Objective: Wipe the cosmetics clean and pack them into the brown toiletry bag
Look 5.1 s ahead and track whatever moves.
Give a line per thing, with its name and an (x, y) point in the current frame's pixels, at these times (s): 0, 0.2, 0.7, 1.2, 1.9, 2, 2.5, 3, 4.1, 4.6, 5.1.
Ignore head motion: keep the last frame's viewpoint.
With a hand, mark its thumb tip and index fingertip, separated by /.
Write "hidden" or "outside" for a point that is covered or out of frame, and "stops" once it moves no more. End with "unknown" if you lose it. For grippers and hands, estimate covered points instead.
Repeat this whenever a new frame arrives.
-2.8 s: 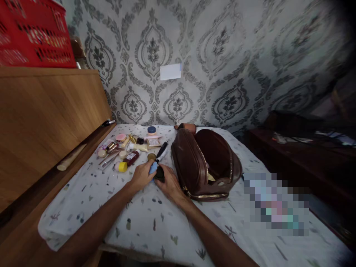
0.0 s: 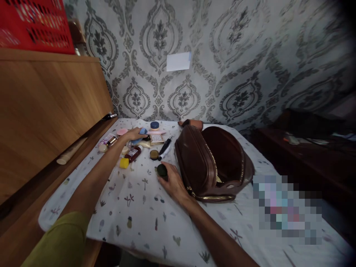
light blue cloth: (143, 131) (136, 136) (138, 152) (145, 165) (141, 164) (141, 164) (137, 166) (142, 166) (142, 164) (141, 177) (142, 166)
brown bottle with white cap: (133, 154) (133, 154) hidden hidden (144, 171) (144, 173) (147, 182) (145, 180) (152, 174) (151, 182) (152, 174)
left hand: (146, 136)/(142, 135) (136, 134)/(137, 134) (133, 155)/(136, 152) (145, 170)/(149, 166) (144, 167)/(145, 160) (144, 166)/(144, 162) (137, 155)/(136, 164) (149, 166)/(149, 164) (142, 154)/(149, 156) (146, 160)/(148, 171) (141, 157)/(143, 153)
right hand: (161, 177)/(159, 163) (161, 177)/(159, 163) (161, 177)/(158, 163) (160, 176)/(159, 162) (164, 172)/(162, 158) (163, 171)/(159, 161) (142, 192)/(145, 175) (144, 190)/(143, 177) (156, 173)/(152, 168) (150, 177)/(148, 175) (155, 173)/(154, 167)

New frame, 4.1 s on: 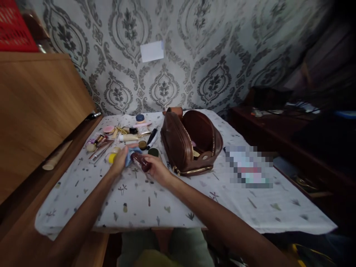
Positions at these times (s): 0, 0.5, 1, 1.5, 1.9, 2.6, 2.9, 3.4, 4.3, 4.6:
light blue cloth: (131, 154) (131, 165) (131, 156) (139, 160) (141, 164) (144, 162) (141, 181) (139, 163) (143, 163) (143, 167)
brown bottle with white cap: (141, 161) (141, 168) (141, 160) (145, 162) (148, 162) (151, 160) (150, 162) (150, 163) (148, 162) (149, 158)
left hand: (128, 145)/(136, 146) (133, 149)/(138, 159) (128, 147)/(131, 144) (143, 162)/(142, 145) (142, 161)/(146, 150) (145, 168)/(151, 164) (145, 183)/(148, 181) (145, 165)/(146, 162) (145, 165)/(149, 163) (141, 174)/(148, 173)
right hand: (144, 159)/(141, 156) (138, 163)/(137, 162) (142, 158)/(142, 155) (141, 158)/(142, 154) (146, 154)/(146, 148) (152, 148)/(147, 146) (151, 149)/(147, 148) (149, 151)/(147, 149) (149, 151)/(145, 147) (150, 149)/(147, 148)

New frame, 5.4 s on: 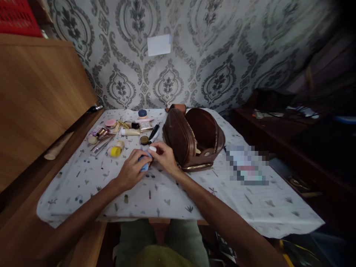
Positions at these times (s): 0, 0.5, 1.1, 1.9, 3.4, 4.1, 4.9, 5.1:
light blue cloth: (145, 165) (137, 171) (138, 161) (139, 166) (137, 159) (145, 155) (138, 158) (137, 160)
brown bottle with white cap: (151, 156) (148, 156) (148, 153) (149, 155) (144, 168) (154, 154) (150, 152) (150, 151)
left hand: (146, 164)/(152, 162) (139, 169)/(144, 169) (139, 163)/(143, 162) (139, 168)/(143, 168) (143, 156)/(146, 154) (147, 166)/(153, 162) (147, 161)/(144, 149) (144, 158)/(144, 150)
right hand: (149, 150)/(150, 148) (153, 145)/(150, 145) (151, 146)/(151, 145) (149, 148)/(149, 145) (146, 151)/(146, 155) (152, 145)/(156, 149) (153, 144)/(156, 146) (155, 143)/(156, 144)

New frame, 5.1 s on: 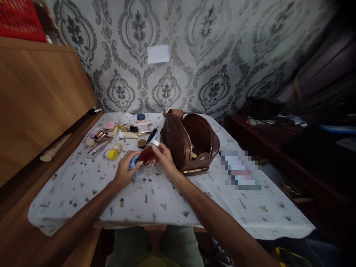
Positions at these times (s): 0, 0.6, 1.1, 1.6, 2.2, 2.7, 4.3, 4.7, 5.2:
light blue cloth: (134, 162) (138, 168) (136, 166) (136, 165) (142, 156) (176, 129) (181, 120) (176, 120) (158, 142)
brown bottle with white cap: (147, 154) (144, 152) (148, 152) (146, 160) (159, 143) (202, 114) (182, 126) (182, 122) hidden
left hand: (141, 161)/(141, 153) (141, 156)/(141, 151) (139, 155)/(137, 151) (139, 159)/(140, 156) (148, 148)/(145, 142) (184, 120)/(182, 116) (182, 118)/(184, 118) (179, 113)/(180, 115) (162, 134)/(163, 136)
right hand: (152, 146)/(153, 147) (148, 151)/(149, 145) (142, 159)/(146, 145) (140, 161)/(143, 154) (155, 147)/(156, 132) (216, 104)/(213, 99) (185, 121)/(183, 118) (186, 124)/(183, 120) (188, 126)/(184, 122)

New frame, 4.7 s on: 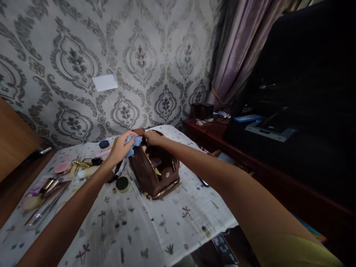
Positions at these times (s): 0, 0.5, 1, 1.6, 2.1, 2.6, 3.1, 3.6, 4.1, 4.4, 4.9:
light blue cloth: (133, 144) (120, 173) (115, 185) (96, 191) (98, 192) (98, 188) hidden hidden hidden (87, 175) (86, 181)
cream tube with white cap: (89, 172) (89, 172) (89, 172) (89, 172) (89, 172) (89, 172) (93, 170) (93, 177) (98, 186) stops
left hand: (134, 138)/(137, 137) (123, 163)/(126, 164) (118, 177)/(122, 177) (96, 182)/(100, 179) (96, 191)/(102, 186) (95, 191)/(103, 184) (85, 178)/(88, 170) (94, 180)/(93, 175) (98, 166)/(90, 163) (103, 163)/(92, 159) (101, 163)/(96, 165)
right hand: (148, 143)/(144, 139) (150, 144)/(147, 140) (150, 147)/(148, 143) (118, 170)/(118, 169) (119, 189)/(112, 181) (123, 187)/(112, 177) (121, 189)/(114, 178) (118, 190)/(113, 180) (119, 190)/(114, 180) (119, 190)/(113, 180) (114, 189)/(111, 177)

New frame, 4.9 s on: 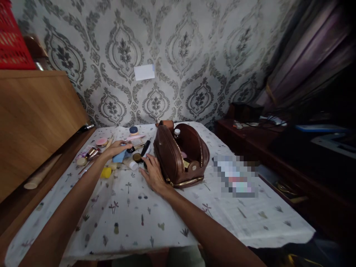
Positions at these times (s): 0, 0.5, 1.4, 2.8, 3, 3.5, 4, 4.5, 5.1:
light blue cloth: (119, 156) (128, 177) (126, 182) (126, 183) (126, 172) (134, 176) (128, 178) (123, 183) (122, 181)
foundation bottle with black cap: (129, 148) (143, 158) (141, 163) (142, 167) (139, 171) (141, 178) (137, 178) stops
left hand: (132, 144)/(127, 146) (137, 161)/(137, 154) (134, 166)/(135, 165) (129, 163)/(130, 165) (115, 159)/(122, 160) (136, 171)/(134, 161) (130, 164)/(128, 170) (125, 166)/(132, 159) (129, 165)/(131, 157)
right hand: (141, 168)/(140, 158) (148, 157)/(146, 153) (144, 159)/(142, 158) (141, 163)/(138, 161) (139, 166)/(137, 167) (137, 169)/(132, 169) (130, 184)/(131, 168) (135, 186)/(133, 178) (135, 179)/(136, 163)

